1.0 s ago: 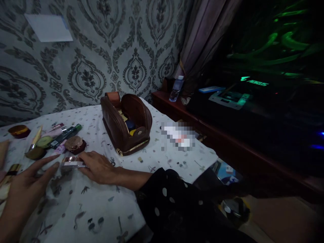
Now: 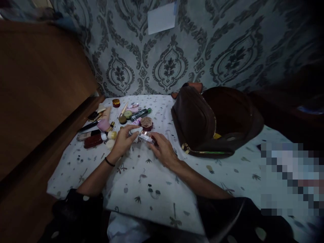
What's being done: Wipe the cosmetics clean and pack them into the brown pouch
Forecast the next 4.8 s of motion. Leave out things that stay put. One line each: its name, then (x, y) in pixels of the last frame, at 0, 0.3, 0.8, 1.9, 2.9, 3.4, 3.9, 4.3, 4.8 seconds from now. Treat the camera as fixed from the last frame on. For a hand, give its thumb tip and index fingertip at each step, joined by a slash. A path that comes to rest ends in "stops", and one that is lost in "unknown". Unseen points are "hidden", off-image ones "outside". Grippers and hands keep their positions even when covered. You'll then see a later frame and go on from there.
right hand: (150, 143)/(147, 137) (149, 144)/(146, 132) (150, 143)/(149, 140) (150, 143)/(148, 135) (151, 145)/(148, 135) (148, 143)/(146, 131) (147, 145)/(146, 133) (149, 142)/(146, 129) (147, 146)/(147, 135)

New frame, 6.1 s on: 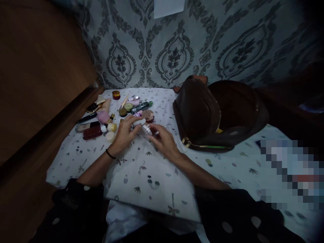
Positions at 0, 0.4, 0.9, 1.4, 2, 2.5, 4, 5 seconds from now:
round clear-lidded powder compact: (147, 130) (147, 131) (148, 132) (148, 132) (151, 126) (150, 134) (148, 134) (167, 113)
white cleaning wipe: (139, 124) (140, 123) (144, 127) (148, 133) (152, 139) (147, 130) (143, 129) (137, 137)
left hand: (141, 124)/(144, 119) (141, 124)/(144, 119) (143, 128)/(151, 123) (144, 130)/(153, 127) (151, 144)/(156, 145) (146, 132)/(151, 130) (143, 130)/(147, 128) (143, 133)/(142, 131)
right hand: (147, 136)/(147, 125) (146, 140)/(145, 121) (147, 138)/(147, 119) (145, 113)/(141, 127) (150, 125)/(150, 120) (148, 144)/(146, 123) (146, 144)/(148, 125) (171, 121)/(173, 105)

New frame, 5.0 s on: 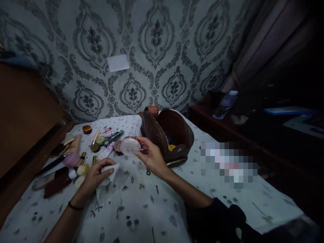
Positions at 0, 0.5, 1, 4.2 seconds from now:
round clear-lidded powder compact: (130, 146) (166, 113) hidden hidden
white cleaning wipe: (109, 174) (119, 176) (119, 176) (118, 181)
left hand: (114, 168)/(114, 166) (121, 174)/(120, 171) (122, 174)/(121, 171) (122, 176)/(123, 174)
right hand: (134, 152)/(133, 138) (170, 112)/(169, 103) (162, 120)/(162, 118) (159, 125)/(160, 120)

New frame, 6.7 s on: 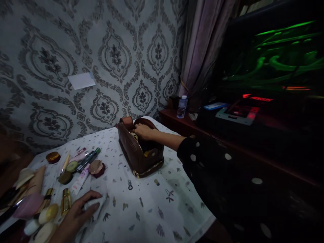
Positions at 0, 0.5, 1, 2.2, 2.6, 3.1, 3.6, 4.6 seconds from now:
white cleaning wipe: (96, 206) (96, 205) (92, 208) hidden (89, 195) (72, 199) (95, 192) (86, 191)
square gold glitter compact: (7, 196) (7, 196) (7, 196) (15, 194) (29, 164) (93, 170) (103, 183) (102, 185)
right hand: (138, 136)/(135, 134) (135, 138)/(131, 138) (126, 123)/(129, 125) (11, 204)/(19, 189) (14, 178)/(28, 158) (89, 179)/(89, 162) (99, 194)/(91, 179) (96, 196)/(90, 181)

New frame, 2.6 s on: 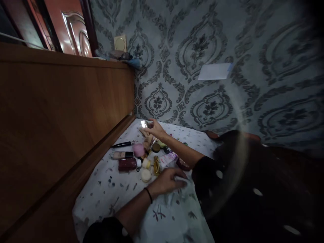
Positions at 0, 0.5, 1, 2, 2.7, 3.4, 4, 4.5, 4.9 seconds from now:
white cleaning wipe: (181, 183) (172, 174) (212, 196) (194, 183) (189, 185) (187, 185) (191, 188) (202, 197) (209, 201)
square gold glitter compact: (146, 124) (196, 167) (199, 186) (198, 187) (204, 188) (209, 187) (204, 182) (202, 181) (205, 183)
left hand: (186, 185)/(188, 182) (179, 168)/(173, 165) (207, 199)/(213, 195) (196, 180)/(198, 177) (198, 180)/(191, 173) (195, 182)/(190, 175) (198, 182)/(192, 175) (205, 196)/(202, 193) (211, 204)/(212, 203)
right hand: (142, 129)/(147, 120) (199, 174)/(196, 156) (196, 193)/(191, 172) (194, 193)/(190, 174) (201, 195)/(193, 177) (211, 183)/(207, 173) (218, 177)/(207, 174) (216, 179)/(210, 176) (222, 177)/(211, 176)

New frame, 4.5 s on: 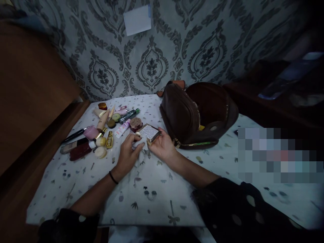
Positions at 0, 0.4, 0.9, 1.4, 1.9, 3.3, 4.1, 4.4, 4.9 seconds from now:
white cleaning wipe: (140, 145) (144, 145) (149, 145) (146, 144) (135, 138) (142, 144) (134, 142) (133, 140) (141, 143)
square gold glitter compact: (148, 133) (148, 134) (149, 134) (143, 134) (143, 143) (144, 142) stops
left hand: (142, 143)/(140, 142) (146, 146)/(146, 145) (145, 149)/(150, 145) (145, 144)/(149, 140) (135, 137)/(138, 132) (141, 144)/(146, 138) (134, 140)/(139, 134) (133, 138)/(136, 133) (140, 144)/(145, 138)
right hand: (156, 127)/(150, 126) (157, 123)/(149, 126) (157, 121)/(142, 127) (146, 128)/(141, 127) (145, 131)/(138, 128) (146, 129)/(139, 131) (147, 129)/(140, 130) stops

